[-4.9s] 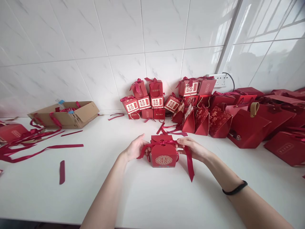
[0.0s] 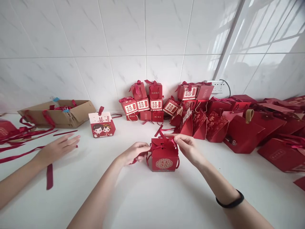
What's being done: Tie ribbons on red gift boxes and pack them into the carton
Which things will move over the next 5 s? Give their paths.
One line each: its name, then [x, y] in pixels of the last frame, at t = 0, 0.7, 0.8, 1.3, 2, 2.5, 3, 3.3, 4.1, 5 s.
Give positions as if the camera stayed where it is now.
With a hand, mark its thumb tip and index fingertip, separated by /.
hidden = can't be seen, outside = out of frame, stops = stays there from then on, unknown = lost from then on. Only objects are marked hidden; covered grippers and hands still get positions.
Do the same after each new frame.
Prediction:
red gift box with gold emblem and ribbon: [164, 156] [160, 161] [157, 165] [141, 191] [135, 195] [135, 195] [135, 192] [136, 194] [137, 193] [135, 196]
left hand: [153, 149]/[148, 153] [148, 148]/[145, 152] [146, 148]/[143, 154] [132, 160]/[121, 169] [123, 160]/[125, 169] [125, 160]/[128, 164] [127, 161]/[130, 161] [126, 170]/[128, 174] [134, 169]/[138, 172] [132, 168]/[135, 176]
right hand: [175, 137]/[173, 145] [160, 144]/[155, 144] [157, 146]/[153, 147] [141, 162]/[142, 157] [133, 169]/[128, 171] [134, 169]/[137, 170] [132, 171]/[139, 172] [132, 167]/[141, 168] [137, 165]/[138, 168] [140, 170]/[140, 171]

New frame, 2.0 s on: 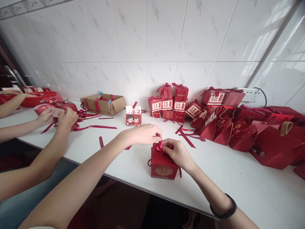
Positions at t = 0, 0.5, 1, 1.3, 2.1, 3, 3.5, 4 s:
left hand: [158, 138]/[159, 145] [161, 138]/[162, 142] [158, 141]/[160, 142] [158, 146]/[159, 151] [164, 148]/[165, 151] stops
right hand: [163, 147]/[159, 147] [163, 148]/[166, 149] [163, 148]/[167, 150] [163, 145]/[169, 148] [166, 145]/[166, 148] [169, 149]/[169, 149] [172, 148]/[170, 151] [168, 151]/[166, 152]

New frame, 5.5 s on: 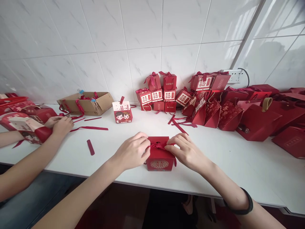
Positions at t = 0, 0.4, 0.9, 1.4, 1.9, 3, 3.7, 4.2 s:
red gift box with gold emblem and ribbon: [160, 155] [160, 153] [160, 154] [165, 164] [167, 169] [170, 170] [171, 165] [172, 168]
left hand: [149, 147]/[150, 152] [149, 143]/[150, 147] [147, 142]/[148, 146] [163, 142]/[164, 145] [156, 160]/[155, 155] [168, 167]/[172, 148] [170, 170]/[177, 155] [173, 171]/[176, 151]
right hand: [171, 147]/[165, 147] [172, 148]/[166, 147] [177, 149]/[169, 149] [169, 168]/[165, 171] [181, 143]/[175, 142] [171, 145]/[179, 154] [171, 188]/[162, 188] [187, 148]/[188, 156]

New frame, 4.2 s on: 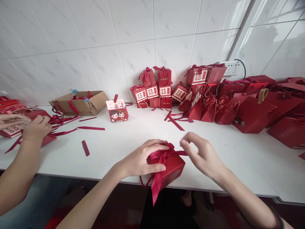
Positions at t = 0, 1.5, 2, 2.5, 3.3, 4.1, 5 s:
red gift box with gold emblem and ribbon: [165, 166] [165, 159] [165, 159] [165, 159] [163, 161] [164, 158] [163, 135]
left hand: [166, 169]/[170, 149] [149, 148]/[148, 158] [148, 149]/[148, 158] [147, 149]/[140, 163] [161, 179]/[162, 186] [148, 183]/[149, 188] unknown
right hand: [179, 146]/[181, 153] [176, 142]/[174, 156] [176, 148]/[177, 152] [182, 151]/[182, 155] [175, 180]/[174, 180] [176, 183]/[177, 185] unknown

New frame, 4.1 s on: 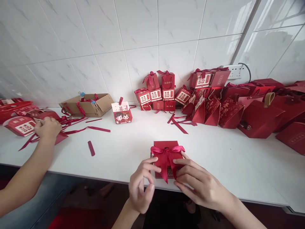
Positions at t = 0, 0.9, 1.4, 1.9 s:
red gift box with gold emblem and ribbon: [167, 160] [166, 137] [166, 129] [164, 129]

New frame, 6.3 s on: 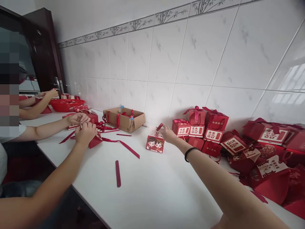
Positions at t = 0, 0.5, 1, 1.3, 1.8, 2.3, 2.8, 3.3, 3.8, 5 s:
cartoon couple gift box with red tab: [155, 141] [178, 156] [252, 207] [251, 204] [255, 207] [256, 207] [257, 209] [250, 213] [246, 214] [257, 214]
right hand: [160, 134]/[161, 130] [188, 143]/[185, 145] [238, 179]/[234, 179] [233, 176]/[226, 176] [233, 175]/[230, 180] [232, 176]/[232, 182] [233, 177]/[232, 182] [234, 184]/[233, 184] [233, 183]/[234, 187] [236, 181]/[237, 185]

